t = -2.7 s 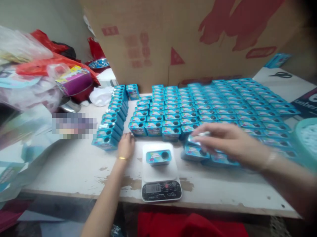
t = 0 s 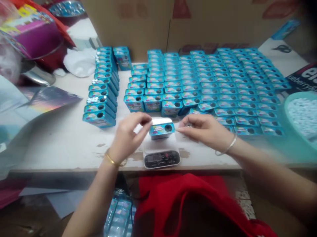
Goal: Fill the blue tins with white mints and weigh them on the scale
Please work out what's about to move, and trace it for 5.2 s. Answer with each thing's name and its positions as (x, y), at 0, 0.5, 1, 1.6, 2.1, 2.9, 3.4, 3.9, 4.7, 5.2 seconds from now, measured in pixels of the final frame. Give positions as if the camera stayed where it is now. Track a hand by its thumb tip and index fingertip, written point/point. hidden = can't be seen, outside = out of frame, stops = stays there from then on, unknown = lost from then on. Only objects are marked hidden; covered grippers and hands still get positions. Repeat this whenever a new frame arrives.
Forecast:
left hand: (151, 124)/(151, 123) (156, 128)/(156, 125) (133, 137)/(133, 135) (131, 146)/(132, 146) (167, 143)/(162, 116) (155, 141)/(147, 121) unknown
right hand: (175, 129)/(181, 132) (168, 120)/(168, 127) (180, 120)/(176, 119) (189, 142)/(186, 143) (182, 146)/(178, 146) (219, 107)/(213, 97) (284, 110)/(285, 111) outside/(316, 105) (171, 127)/(165, 128) (171, 125)/(168, 125)

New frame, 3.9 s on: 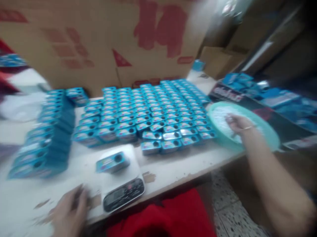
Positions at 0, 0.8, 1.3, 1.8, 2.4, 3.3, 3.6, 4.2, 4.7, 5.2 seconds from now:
blue mint tin: (112, 163) (112, 163) (112, 163) (112, 163) (112, 163) (112, 163) (112, 163) (106, 143) stops
blue mint tin: (32, 170) (32, 170) (32, 170) (32, 170) (32, 170) (32, 170) (32, 170) (32, 170) (38, 172) (116, 163)
left hand: (85, 194)/(85, 188) (81, 198)/(81, 193) (82, 197)/(82, 193) (82, 197)/(82, 192) (82, 196)/(82, 192) (81, 197)/(81, 192) (106, 181)/(94, 164) (107, 148)/(103, 138) (35, 182)/(34, 180) (116, 168)/(113, 165)
right hand: (224, 109)/(221, 114) (117, 161)/(114, 163) (117, 159)/(116, 159) (117, 158)/(116, 157) (120, 157)/(119, 156) (124, 174)/(114, 159) (131, 168)/(132, 167) (149, 179)/(152, 190) (149, 182)/(148, 181) (148, 191)/(146, 189)

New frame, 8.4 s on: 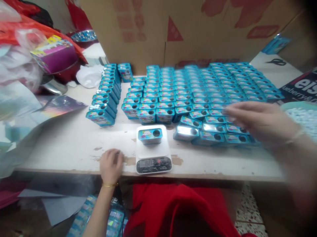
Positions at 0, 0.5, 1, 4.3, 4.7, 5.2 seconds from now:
blue mint tin: (126, 73) (126, 73) (126, 73) (105, 106) (118, 137) (150, 137)
blue mint tin: (124, 66) (124, 66) (124, 66) (108, 102) (121, 129) (110, 126)
left hand: (121, 153)/(121, 152) (121, 154)/(120, 152) (121, 154)/(120, 153) (104, 110)/(98, 108) (114, 140)/(112, 140) (149, 141)/(144, 140)

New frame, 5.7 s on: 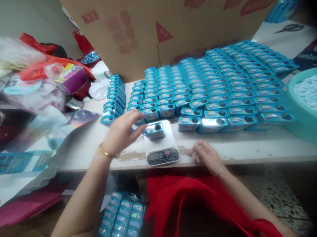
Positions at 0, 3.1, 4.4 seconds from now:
left hand: (147, 127)/(146, 121) (144, 152)/(142, 148) (142, 155)/(140, 151)
right hand: (194, 145)/(195, 147) (268, 80)/(270, 80) (169, 123)/(171, 125)

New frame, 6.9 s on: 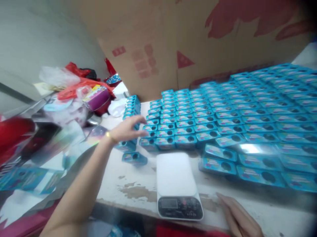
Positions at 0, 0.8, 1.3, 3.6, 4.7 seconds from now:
blue mint tin: (134, 158) (173, 167) (169, 168) stops
left hand: (148, 131)/(147, 124) (176, 177)/(176, 163) (144, 182)/(142, 174) (146, 184)/(144, 178) (145, 185)/(143, 180)
right hand: (226, 213)/(216, 199) (228, 219)/(221, 205) (218, 214)/(220, 215) outside (169, 168)/(164, 164)

